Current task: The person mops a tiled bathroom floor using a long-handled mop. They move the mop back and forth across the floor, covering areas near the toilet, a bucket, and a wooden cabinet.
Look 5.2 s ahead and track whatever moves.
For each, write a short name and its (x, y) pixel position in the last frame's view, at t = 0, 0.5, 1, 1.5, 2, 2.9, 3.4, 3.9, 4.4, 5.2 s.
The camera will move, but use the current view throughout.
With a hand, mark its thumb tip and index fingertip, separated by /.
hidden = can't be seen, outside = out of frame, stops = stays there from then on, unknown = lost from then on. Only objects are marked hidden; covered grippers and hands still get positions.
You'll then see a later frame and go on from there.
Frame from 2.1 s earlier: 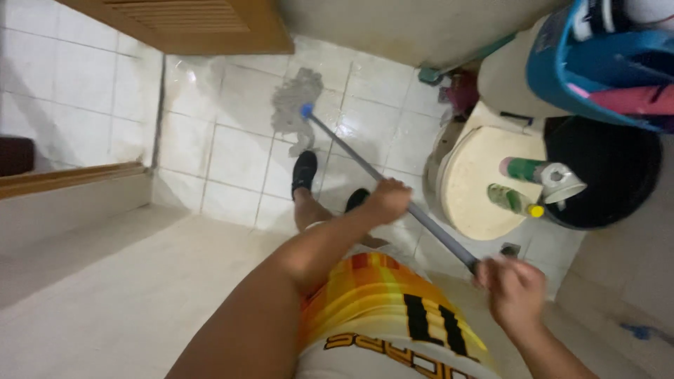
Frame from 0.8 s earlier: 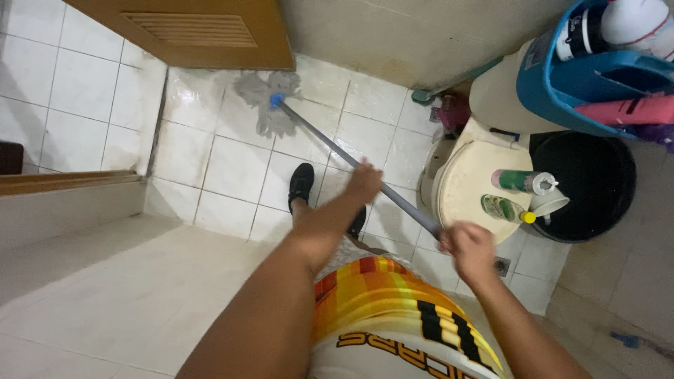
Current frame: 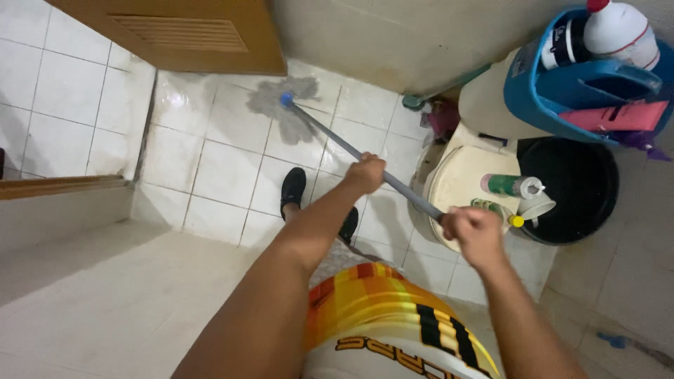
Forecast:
gray long-handled string mop: (343, 144) (402, 168) (347, 158) (364, 172) (337, 177) (311, 158) (197, 194) (138, 191) (143, 134) (202, 175)
left hand: (380, 178)/(378, 174) (443, 221)/(442, 215) (389, 194)/(385, 189) (406, 214)/(404, 214) (383, 213)/(381, 205) (361, 182)/(362, 178) (257, 197)/(258, 189) (212, 189)/(214, 189) (216, 154)/(219, 148) (279, 193)/(274, 187)
right hand: (456, 216)/(450, 229) (538, 282)/(533, 313) (468, 232)/(461, 244) (499, 262)/(487, 277) (467, 244)/(470, 267) (413, 233)/(430, 251) (277, 211)/(304, 217) (219, 215)/(236, 215) (191, 195)/(210, 203) (310, 208)/(322, 227)

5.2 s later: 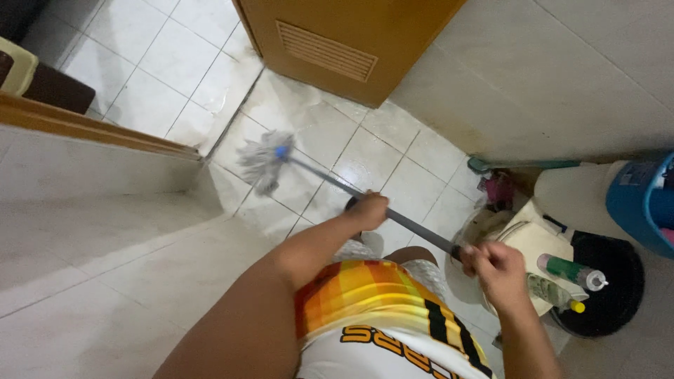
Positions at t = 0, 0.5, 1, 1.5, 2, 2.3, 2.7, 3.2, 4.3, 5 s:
gray long-handled string mop: (341, 185) (395, 178) (346, 183) (429, 185) (390, 193) (347, 185) (416, 188) (374, 193) (383, 190) (372, 185)
left hand: (385, 218)/(382, 211) (420, 214)/(418, 209) (378, 211)/(377, 207) (456, 228)/(455, 225) (416, 234)/(417, 228) (386, 216)/(385, 211) (447, 229)/(444, 224) (406, 229)/(403, 223) (417, 225)/(416, 221) (400, 217)/(400, 211)
right hand: (470, 249)/(482, 269) (484, 264)/(491, 283) (468, 241)/(468, 253) (540, 297)/(540, 316) (519, 283)/(521, 308) (481, 245)/(487, 263) (541, 292)/(538, 312) (505, 265)/(513, 290) (515, 283)/(514, 296) (489, 265)/(509, 286)

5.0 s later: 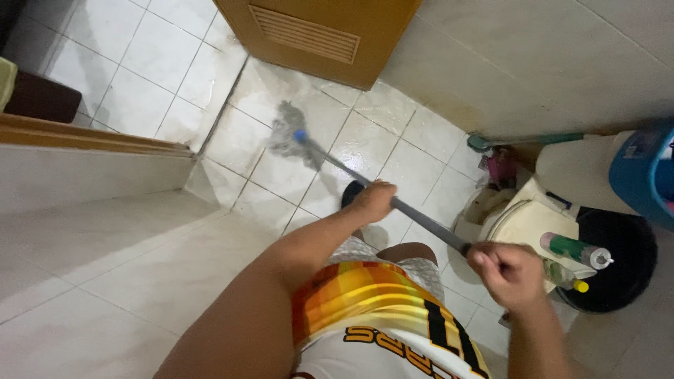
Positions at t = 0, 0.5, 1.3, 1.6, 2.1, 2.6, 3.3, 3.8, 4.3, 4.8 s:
gray long-handled string mop: (356, 176) (369, 179) (362, 169) (350, 175) (408, 165) (366, 149) (301, 161) (297, 191) (391, 168) (364, 176)
left hand: (390, 206)/(389, 199) (404, 210)/(403, 204) (395, 203)/(395, 196) (383, 207)/(385, 203) (429, 207)/(431, 201) (392, 186)/(398, 177) (336, 168)/(334, 170) (340, 201)/(338, 200) (419, 210)/(421, 206) (400, 214)/(400, 208)
right hand: (476, 256)/(496, 277) (500, 267)/(502, 286) (493, 244)/(496, 271) (479, 259)/(477, 278) (475, 276)/(476, 281) (453, 248)/(457, 263) (387, 198)/(405, 211) (424, 210)/(434, 222) (504, 287)/(493, 304) (499, 266)/(501, 294)

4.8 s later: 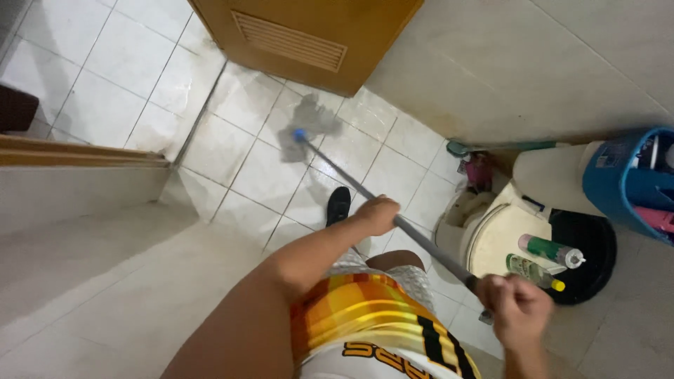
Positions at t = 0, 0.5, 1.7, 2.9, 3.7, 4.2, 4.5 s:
gray long-handled string mop: (359, 188) (359, 191) (331, 185) (329, 207) (396, 191) (335, 204) (371, 201)
left hand: (394, 225)/(394, 218) (393, 231)/(393, 223) (359, 207)/(361, 203) (369, 229)/(365, 223) (417, 220)/(413, 217) (372, 224)/(369, 220) (399, 225)/(399, 221)
right hand: (499, 279)/(503, 306) (516, 287)/(505, 296) (462, 257)/(452, 266) (480, 260)/(479, 284) (466, 315)/(468, 330) (493, 268)/(488, 288) (516, 297)/(515, 321)

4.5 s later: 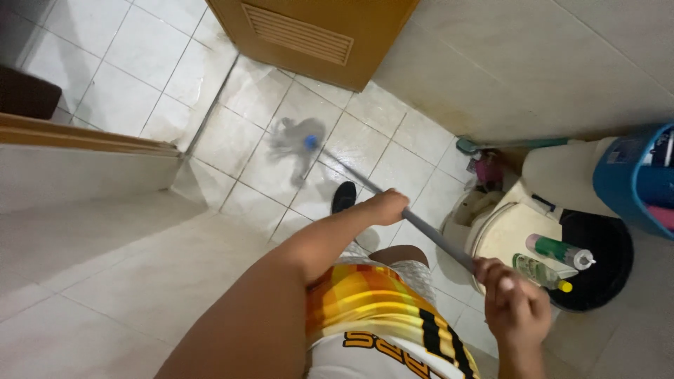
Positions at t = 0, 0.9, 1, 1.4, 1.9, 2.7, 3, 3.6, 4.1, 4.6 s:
gray long-handled string mop: (372, 187) (315, 187) (317, 184) (325, 187) (365, 205) (307, 178) (308, 182) (344, 188) (345, 195) (317, 168)
left hand: (401, 215)/(401, 211) (343, 211)/(343, 208) (351, 207)/(350, 203) (355, 218)/(359, 212) (397, 243)/(397, 239) (344, 194)/(339, 191) (350, 209)/(345, 199) (380, 221)/(378, 218) (383, 230)/(384, 225) (353, 203)/(355, 197)
right hand: (509, 282)/(508, 307) (429, 255)/(432, 273) (440, 251)/(442, 269) (442, 274)/(446, 291) (504, 311)/(491, 321) (406, 238)/(415, 249) (434, 247)/(429, 247) (487, 277)/(478, 305) (493, 287)/(494, 311) (441, 237)/(447, 260)

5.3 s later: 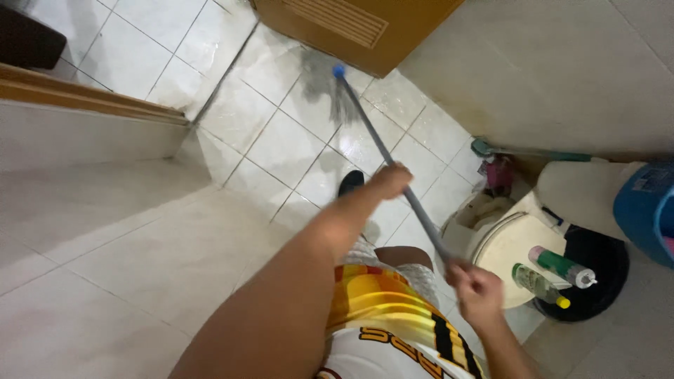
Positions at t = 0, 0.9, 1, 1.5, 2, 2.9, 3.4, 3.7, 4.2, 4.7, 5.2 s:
gray long-handled string mop: (380, 146) (299, 148) (290, 158) (341, 166) (329, 166) (353, 145) (293, 191) (337, 166) (324, 160) (311, 182) (336, 156)
left hand: (404, 189)/(406, 184) (337, 164)/(330, 167) (328, 173)/(324, 177) (375, 193)/(374, 188) (361, 191)/(362, 188) (382, 170)/(383, 170) (339, 203)/(335, 199) (375, 182)/(376, 177) (361, 173)/(361, 173) (352, 197)/(349, 192) (375, 172)/(370, 170)
right hand: (455, 271)/(452, 281) (379, 234)/(392, 242) (379, 232)/(392, 241) (456, 266)/(454, 278) (426, 258)/(447, 272) (435, 256)/(442, 270) (419, 225)/(416, 236) (459, 242)/(478, 264) (430, 224)/(442, 251) (456, 222)/(455, 237) (429, 262)/(428, 252)

